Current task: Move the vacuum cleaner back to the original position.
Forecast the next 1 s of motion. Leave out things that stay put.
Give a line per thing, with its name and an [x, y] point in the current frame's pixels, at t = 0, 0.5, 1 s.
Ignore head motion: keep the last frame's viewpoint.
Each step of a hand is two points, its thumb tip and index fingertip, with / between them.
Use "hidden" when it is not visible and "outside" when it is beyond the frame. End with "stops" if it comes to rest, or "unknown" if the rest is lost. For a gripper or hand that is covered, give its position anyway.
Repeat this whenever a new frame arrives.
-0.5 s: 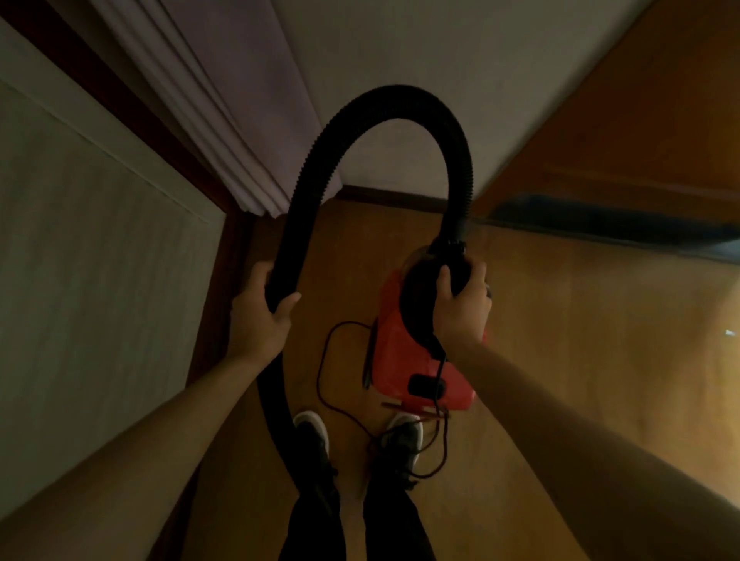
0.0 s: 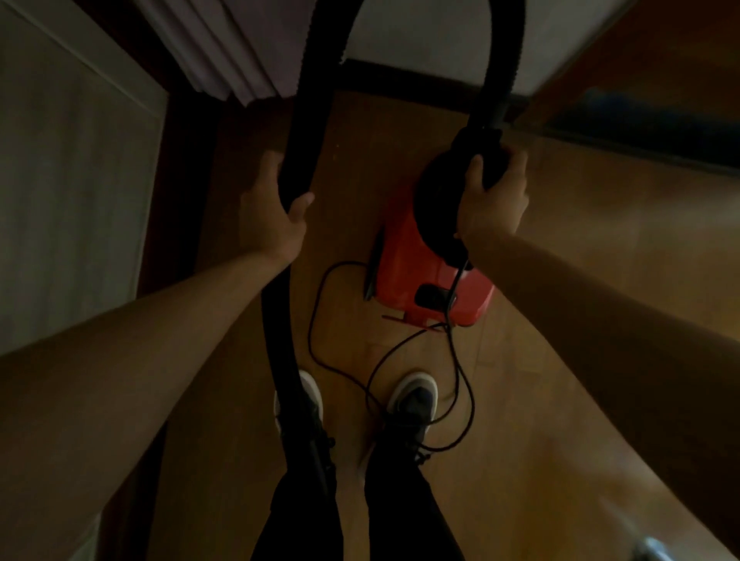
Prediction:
red vacuum cleaner with black hose: [437, 245] [418, 229] [417, 222]
right hand: [482, 157]/[498, 149] [452, 164]/[465, 156] [453, 158]/[467, 152]

